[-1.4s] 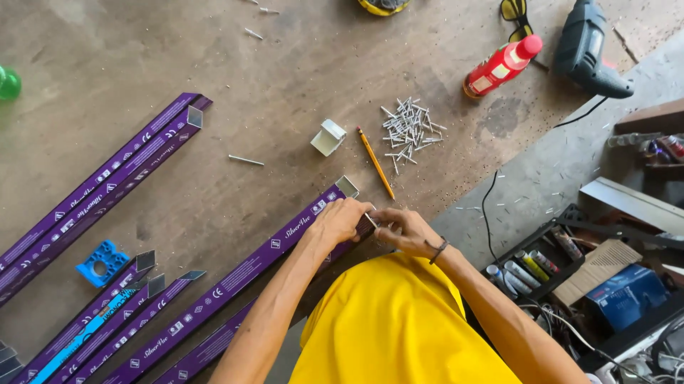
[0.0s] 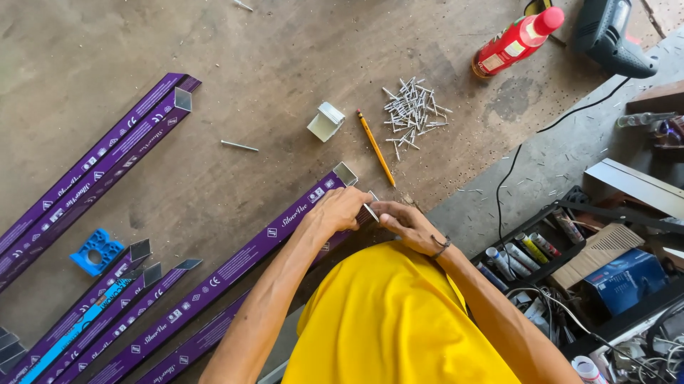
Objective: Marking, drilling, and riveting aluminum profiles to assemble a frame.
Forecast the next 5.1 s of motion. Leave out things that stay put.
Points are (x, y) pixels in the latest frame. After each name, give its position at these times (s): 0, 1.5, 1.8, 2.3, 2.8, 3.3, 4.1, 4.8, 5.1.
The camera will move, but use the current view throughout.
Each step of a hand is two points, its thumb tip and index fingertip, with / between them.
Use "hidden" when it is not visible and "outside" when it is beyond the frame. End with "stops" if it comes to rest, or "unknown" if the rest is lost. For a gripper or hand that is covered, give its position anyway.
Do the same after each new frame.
hand rivet gun with green and black grips: hidden hidden hidden hidden hidden hidden hidden (205, 37) (421, 82)
long purple-wrapped aluminum profile: (203, 341) (177, 361) (175, 362) (175, 360) (175, 358) (175, 365) (183, 358) (194, 346) (204, 343)
left hand: (356, 224)/(372, 204) (356, 223)/(369, 204) (355, 221)/(366, 204) (356, 221)/(371, 206) (356, 222)/(370, 208) (363, 225)/(374, 206) (366, 218)/(379, 206) (363, 213)/(366, 219) (371, 220)/(383, 204)
right hand: (379, 216)/(368, 205) (370, 221)/(364, 205) (368, 219)/(364, 208) (371, 219)/(367, 209) (375, 219)/(366, 204) (395, 156)/(389, 142) (204, 113)/(199, 87) (205, 68)/(198, 42) (437, 124)/(446, 91)

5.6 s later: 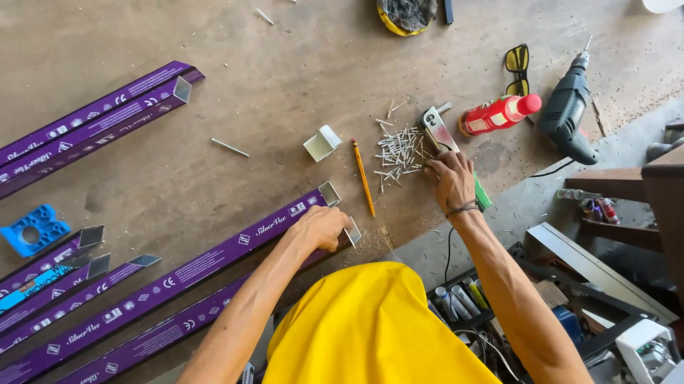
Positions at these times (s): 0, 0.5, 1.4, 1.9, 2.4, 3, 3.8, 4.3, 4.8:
hand rivet gun with green and black grips: (449, 151) (449, 151) (449, 151) (446, 151) (472, 247) (387, 291) (391, 288) (387, 285) (373, 289)
long purple-wrapped aluminum profile: (160, 336) (124, 358) (102, 370) (134, 353) (115, 362) (110, 367) (109, 366) (105, 366) (102, 363)
right hand: (425, 169)/(426, 163) (362, 242)/(361, 243) (337, 250)/(340, 253) (441, 173)/(459, 152) (467, 263)/(471, 265) (403, 317)/(389, 303) (399, 320)/(392, 305) (397, 318)/(389, 302) (401, 319)/(385, 274)

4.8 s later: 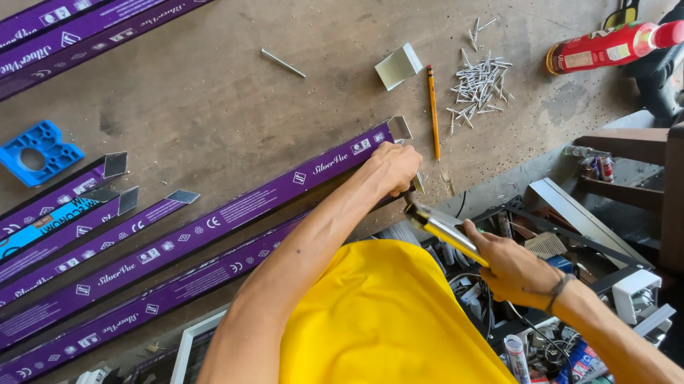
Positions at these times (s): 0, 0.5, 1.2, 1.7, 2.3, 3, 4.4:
hand rivet gun with green and black grips: (454, 237) (461, 236) (537, 224) (538, 116) (539, 127) (541, 116) (458, 240)
long purple-wrapped aluminum profile: (155, 307) (153, 303) (157, 303) (163, 305) (164, 308) (200, 287) (157, 305)
right hand: (483, 268)/(463, 221) (471, 269)/(454, 245) (527, 252)/(516, 232) (504, 136)/(533, 111) (432, 204)/(433, 202) (503, 144)/(519, 137) (473, 273)/(450, 257)

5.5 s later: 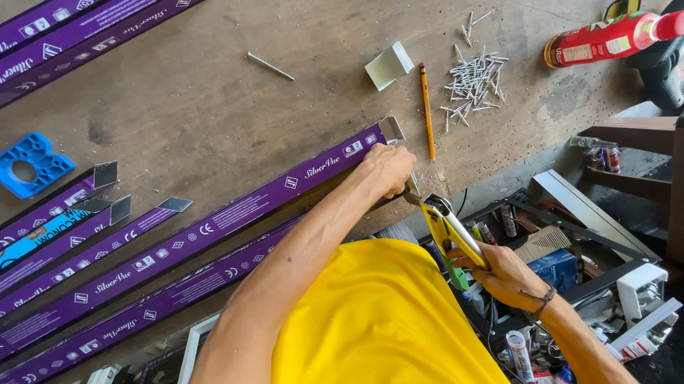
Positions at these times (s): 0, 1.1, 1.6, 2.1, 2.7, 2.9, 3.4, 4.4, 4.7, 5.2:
hand rivet gun with green and black grips: (455, 239) (453, 241) (456, 237) (452, 239) (439, 225) (436, 224) (441, 228) (439, 231) (437, 227) (432, 222)
right hand: (476, 272)/(449, 252) (470, 283)/(446, 256) (469, 276)/(447, 250) (474, 283)/(453, 257) (459, 260)/(440, 225) (426, 242)/(432, 226) (456, 266)/(448, 238) (452, 264)/(446, 234) (436, 245)/(441, 221) (427, 243)/(438, 230)

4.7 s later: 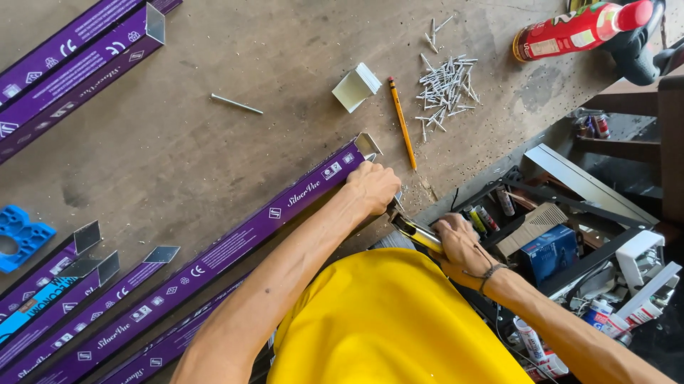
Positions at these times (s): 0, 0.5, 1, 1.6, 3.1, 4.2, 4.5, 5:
hand rivet gun with green and black grips: (425, 239) (418, 237) (420, 244) (417, 242) (570, 227) (459, 227) (437, 243) (440, 233)
long purple-wrapped aluminum profile: (162, 357) (159, 357) (160, 353) (148, 353) (160, 343) stops
silver blind rivet: hidden hidden hidden hidden hidden (472, 207) (397, 178) (374, 165)
left hand: (380, 194)/(388, 195) (379, 192)/(386, 193) (377, 196)/(384, 196) (375, 197)/(383, 197) (401, 117)/(404, 119) (465, 211)/(457, 203) (390, 176)/(377, 164) (474, 245)/(363, 166)
right hand: (428, 253)/(430, 228) (419, 253)/(428, 239) (446, 280)/(433, 242) (415, 258)/(423, 244) (592, 228)/(549, 211) (472, 228)/(430, 239) (425, 257)/(422, 280) (395, 253)/(409, 266)

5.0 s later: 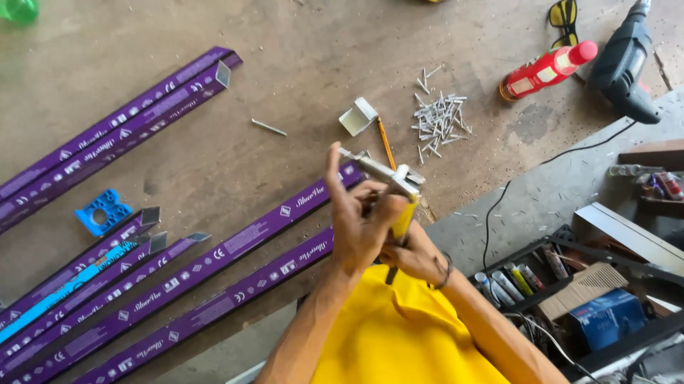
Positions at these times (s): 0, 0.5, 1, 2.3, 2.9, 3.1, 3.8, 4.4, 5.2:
hand rivet gun with green and black grips: (401, 213) (445, 207) (421, 244) (406, 247) (406, 241) (406, 239) (415, 241) (413, 244) (408, 236)
long purple-wrapped aluminum profile: (180, 332) (180, 332) (182, 336) (313, 272) (290, 283) (295, 283) (166, 337) stops
silver blind rivet: (345, 153) (400, 146) hidden hidden hidden hidden hidden hidden hidden
left hand: (404, 202)/(334, 150) (411, 196)/(388, 137) (372, 216)/(388, 204) (372, 216)/(383, 209) (373, 216)/(381, 208) (376, 215)/(382, 208) (374, 212)/(384, 214) (376, 214)/(387, 213) (372, 210)/(382, 211)
right hand: (373, 242)/(383, 252) (426, 227)/(433, 243) (413, 263)/(426, 267) (406, 269)/(416, 251) (401, 263)/(412, 253) (400, 260)/(412, 252) (418, 267)/(419, 256) (423, 265)/(428, 249) (404, 251)/(416, 243)

